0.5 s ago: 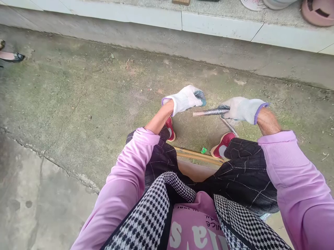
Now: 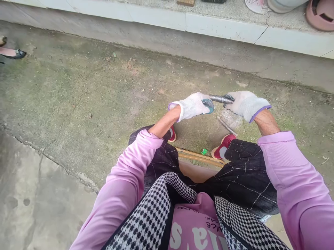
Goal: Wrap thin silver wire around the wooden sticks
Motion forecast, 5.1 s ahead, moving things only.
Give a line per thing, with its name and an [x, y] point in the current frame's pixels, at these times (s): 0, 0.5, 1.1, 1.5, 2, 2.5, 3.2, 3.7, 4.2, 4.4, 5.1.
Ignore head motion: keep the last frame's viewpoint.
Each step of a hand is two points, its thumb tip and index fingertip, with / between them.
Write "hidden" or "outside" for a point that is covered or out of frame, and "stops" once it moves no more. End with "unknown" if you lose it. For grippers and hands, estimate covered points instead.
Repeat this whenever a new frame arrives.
long wooden stick with thick silver wire coil: [221, 99] [227, 97] [218, 96] [213, 121] [225, 83] [222, 97] [219, 87] [217, 96] [217, 116] [219, 100] [210, 80]
left hand: [206, 111]/[209, 113] [199, 109]/[199, 112] [209, 111]/[213, 114] [203, 107]/[207, 110] [215, 106]/[217, 109] [206, 105]/[210, 108] [213, 101]/[210, 104] [204, 108]/[201, 106] [206, 109]/[208, 111] [210, 100]/[212, 100] [212, 76]/[209, 76]
right hand: [222, 107]/[225, 107] [234, 104]/[234, 104] [223, 102]/[222, 102] [221, 127]/[223, 124] [221, 99]/[223, 92] [230, 104]/[228, 103] [213, 104]/[217, 99] [221, 105]/[224, 102] [222, 124]/[222, 119] [218, 114]/[219, 109] [205, 89]/[210, 92]

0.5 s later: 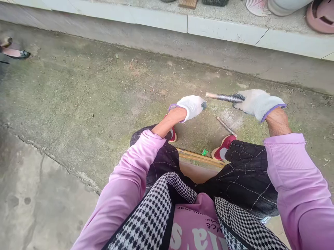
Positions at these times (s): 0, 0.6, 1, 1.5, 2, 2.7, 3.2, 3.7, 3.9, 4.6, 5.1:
long wooden stick with thick silver wire coil: [228, 99] [219, 97] [214, 122] [226, 84] [223, 98] [220, 89] [218, 98] [218, 117] [219, 102] [211, 81] [203, 69]
left hand: [200, 110]/[200, 113] [210, 112]/[213, 115] [204, 108]/[208, 111] [216, 107]/[217, 110] [207, 106]/[211, 109] [214, 102]/[211, 105] [205, 109]/[202, 107] [207, 110]/[209, 111] [211, 101]/[212, 101] [213, 77]/[210, 77] [197, 62]/[201, 59]
right hand: [235, 106]/[235, 106] [224, 104]/[223, 104] [222, 128]/[224, 125] [221, 100]/[224, 94] [231, 105]/[229, 104] [214, 105]/[218, 100] [222, 106]/[225, 103] [223, 124]/[223, 120] [218, 115]/[220, 110] [206, 90]/[211, 93] [199, 94]/[202, 100]

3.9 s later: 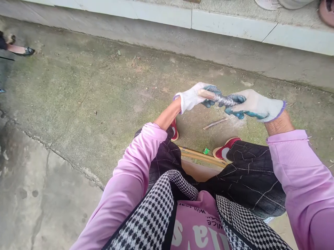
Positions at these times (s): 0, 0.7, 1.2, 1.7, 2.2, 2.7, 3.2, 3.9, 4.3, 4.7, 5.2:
long wooden stick with thick silver wire coil: [223, 100] [215, 79] [208, 66] [207, 82] [198, 69] [210, 89] [206, 85] [212, 98] [204, 90] [199, 77] [186, 58]
left hand: [214, 100]/[216, 99] [218, 75]/[214, 75] [201, 59]/[205, 55] [210, 65]/[209, 73] [194, 49]/[199, 47] [225, 74]/[218, 82] [222, 70]/[215, 80] [219, 107]/[216, 105] [214, 94]/[208, 91] [203, 66]/[209, 64] [191, 52]/[194, 51]
right hand: [222, 114]/[224, 109] [210, 88]/[215, 91] [203, 92]/[205, 98] [223, 95]/[226, 94] [203, 107]/[207, 107] [222, 91]/[227, 93] [228, 94]/[224, 94] [230, 94]/[234, 94] [225, 93]/[227, 95] [208, 105]/[207, 107] [213, 103]/[208, 101]

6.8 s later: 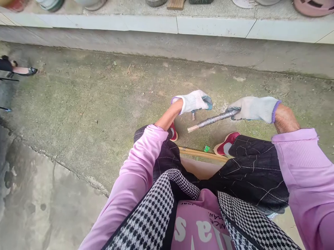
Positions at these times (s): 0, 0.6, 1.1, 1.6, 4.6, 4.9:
long wooden stick with thick silver wire coil: [219, 117] [217, 92] [221, 102] [216, 110] [218, 88] [216, 94]
left hand: [213, 107]/[209, 111] [212, 107]/[213, 110] [201, 104]/[201, 106] [211, 98]/[209, 100] [211, 105]/[210, 108] [208, 107]/[210, 109]
right hand: [235, 120]/[236, 118] [229, 101]/[233, 98] [239, 107]/[238, 106] [230, 115]/[225, 112] [224, 101]/[224, 97] [228, 102]/[227, 100]

